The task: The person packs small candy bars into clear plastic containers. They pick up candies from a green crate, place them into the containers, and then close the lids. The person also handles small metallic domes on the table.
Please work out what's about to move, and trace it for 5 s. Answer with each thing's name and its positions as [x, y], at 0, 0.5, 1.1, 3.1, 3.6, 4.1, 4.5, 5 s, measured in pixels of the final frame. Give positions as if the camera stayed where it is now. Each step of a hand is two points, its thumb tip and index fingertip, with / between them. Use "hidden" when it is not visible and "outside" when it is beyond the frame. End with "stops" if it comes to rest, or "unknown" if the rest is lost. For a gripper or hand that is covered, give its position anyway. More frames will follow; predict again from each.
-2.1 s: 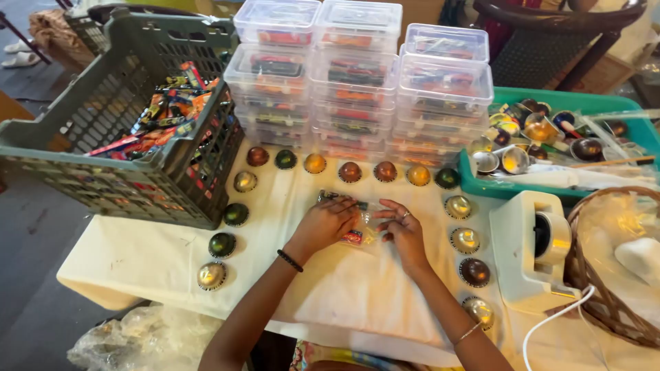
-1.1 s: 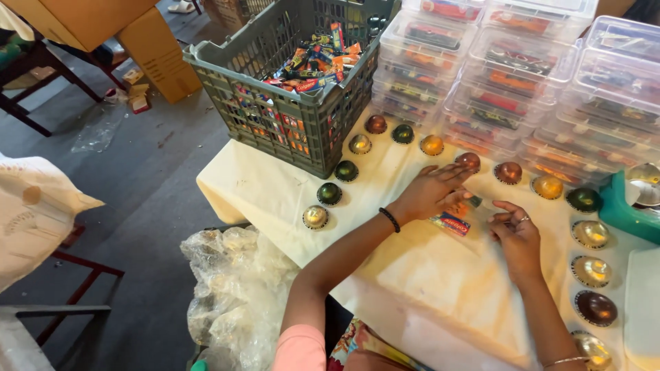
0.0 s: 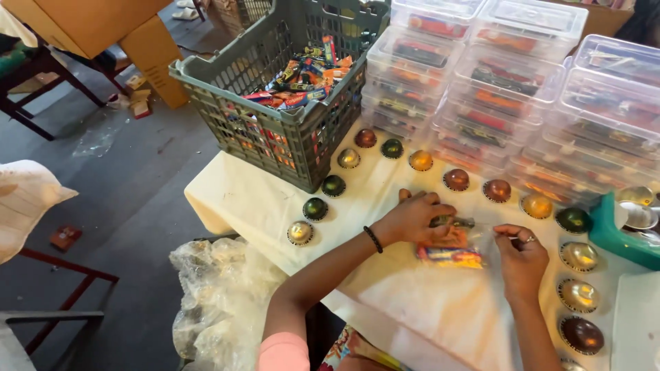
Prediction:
clear pouch of miniature packets: [452, 243] [457, 250] [473, 228] [449, 214] [451, 211] [444, 194] [419, 177] [423, 174]
clear plastic box with red dot: hidden hidden hidden hidden hidden [464, 364] [456, 258] [457, 261]
left hand: [447, 232]/[455, 211] [453, 238]/[441, 230] [455, 212]/[458, 206] [432, 214]/[445, 211] [438, 213]/[449, 212] [432, 199]/[443, 196] [411, 185]/[419, 179] [413, 185]/[425, 178]
right hand: [497, 233]/[497, 229] [524, 280]/[526, 289] [482, 242]/[509, 232] unknown

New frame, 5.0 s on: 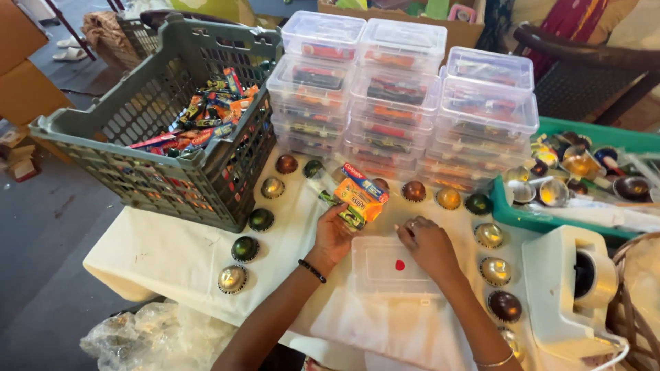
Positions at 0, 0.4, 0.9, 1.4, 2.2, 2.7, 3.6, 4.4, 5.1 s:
clear pouch of miniature packets: [351, 193] [341, 191] [341, 192] [349, 197] [334, 188] [376, 211] [369, 239] [371, 240] [372, 252]
clear plastic box with red dot: [397, 266] [400, 260] [394, 246] [412, 254] [384, 237] [395, 249] [384, 243] stops
left hand: [344, 205]/[353, 196] [336, 201]/[343, 191] [334, 201]/[340, 190] [340, 207]/[347, 195] [323, 197]/[331, 185] [356, 209]/[377, 199] [362, 234]/[368, 224] [350, 236]/[359, 212] [358, 262]/[366, 236]
right hand: [397, 228]/[407, 233] [402, 269]/[402, 225] [403, 275]/[401, 239] [380, 288]/[369, 245] [413, 187]/[411, 177] [426, 214]/[418, 206] [394, 235]/[390, 235] [382, 239]/[396, 203] [391, 252]/[388, 252]

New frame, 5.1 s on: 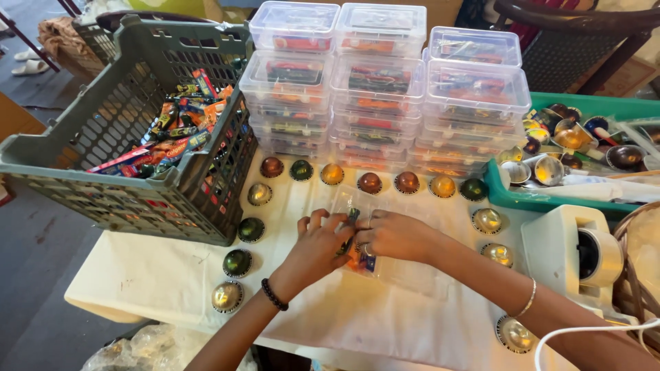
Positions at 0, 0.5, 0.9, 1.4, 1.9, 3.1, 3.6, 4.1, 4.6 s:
clear pouch of miniature packets: [358, 247] [353, 245] [352, 249] [350, 252] [357, 238] [404, 267] stops
clear plastic box with red dot: [371, 242] [371, 242] [371, 242] [371, 242] [367, 237] [408, 272] stops
left hand: [344, 260]/[349, 232] [346, 263]/[348, 227] [347, 267]/[351, 218] [347, 267]/[353, 219] [342, 241]/[323, 209] [391, 248]/[379, 246] [392, 253]/[378, 248] [393, 249]/[379, 249] [392, 248]/[382, 249]
right hand: [377, 246]/[373, 246] [367, 238]/[369, 238] [377, 249]/[371, 245] [366, 253]/[367, 251] [454, 259]/[416, 250] [420, 233]/[421, 231] [411, 235]/[417, 235] [415, 234]/[413, 230] [418, 229]/[417, 225]

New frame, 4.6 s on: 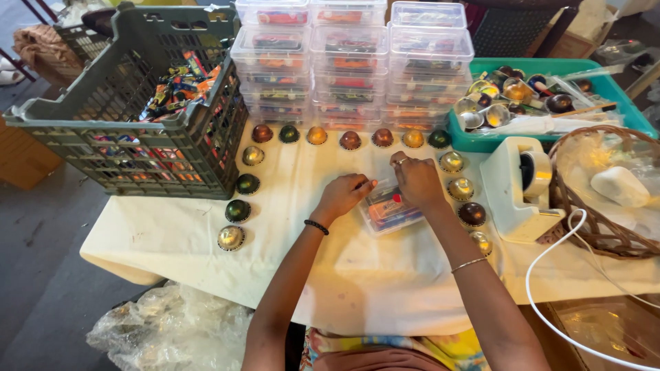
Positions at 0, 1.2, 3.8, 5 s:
clear pouch of miniature packets: [389, 206] [399, 218] hidden [431, 26]
clear plastic box with red dot: [391, 205] [400, 211] [423, 1] [436, 30]
left hand: [375, 183]/[367, 189] [367, 176]/[393, 177] [430, 13]/outside [403, 215]/[401, 213]
right hand: [396, 166]/[395, 164] [415, 192]/[413, 169] [400, 217]/[408, 198] outside/[450, 23]

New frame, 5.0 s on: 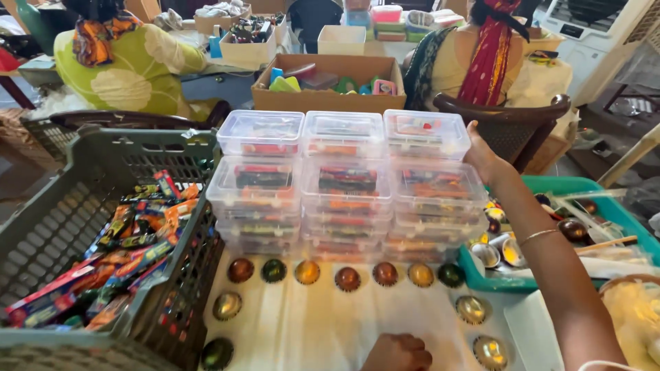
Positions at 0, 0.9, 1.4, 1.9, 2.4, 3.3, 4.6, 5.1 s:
clear pouch of miniature packets: [423, 134] hidden hidden [427, 121] stops
clear plastic box with red dot: [426, 133] [428, 129] [427, 121] [431, 117] stops
miniature blue and red toothpaste box: hidden hidden hidden hidden [162, 173] [153, 171] [265, 306] [265, 306]
left hand: [417, 369]/[414, 366] [415, 363]/[416, 361] outside/[414, 368] [312, 244]/[308, 235] [178, 220]/[163, 211] [85, 147]/[129, 159] [106, 214]/[126, 201] [155, 238]/[155, 234]
right hand: [476, 117]/[442, 130] [402, 132]/[410, 100] [378, 149]/[395, 109] [369, 310]/[387, 314] [352, 363]/[352, 357] [347, 367]/[347, 361] [353, 370]/[351, 362] [354, 363]/[349, 354]

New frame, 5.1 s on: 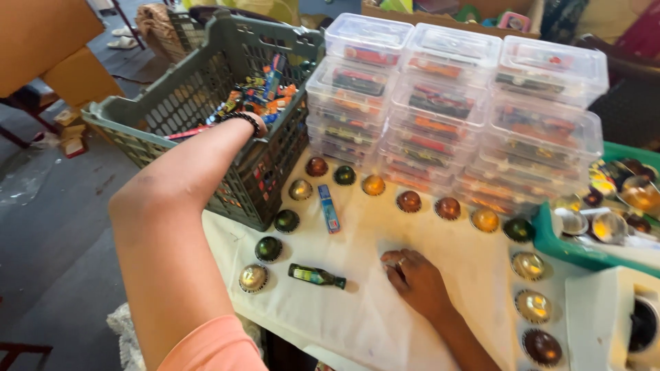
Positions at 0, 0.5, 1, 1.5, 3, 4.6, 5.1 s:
left hand: [254, 137]/[254, 135] [231, 132]/[241, 132] [233, 112]/[246, 94] [244, 115]/[233, 100] [251, 102]/[238, 107] [248, 104]/[244, 99] [257, 94]/[265, 81]

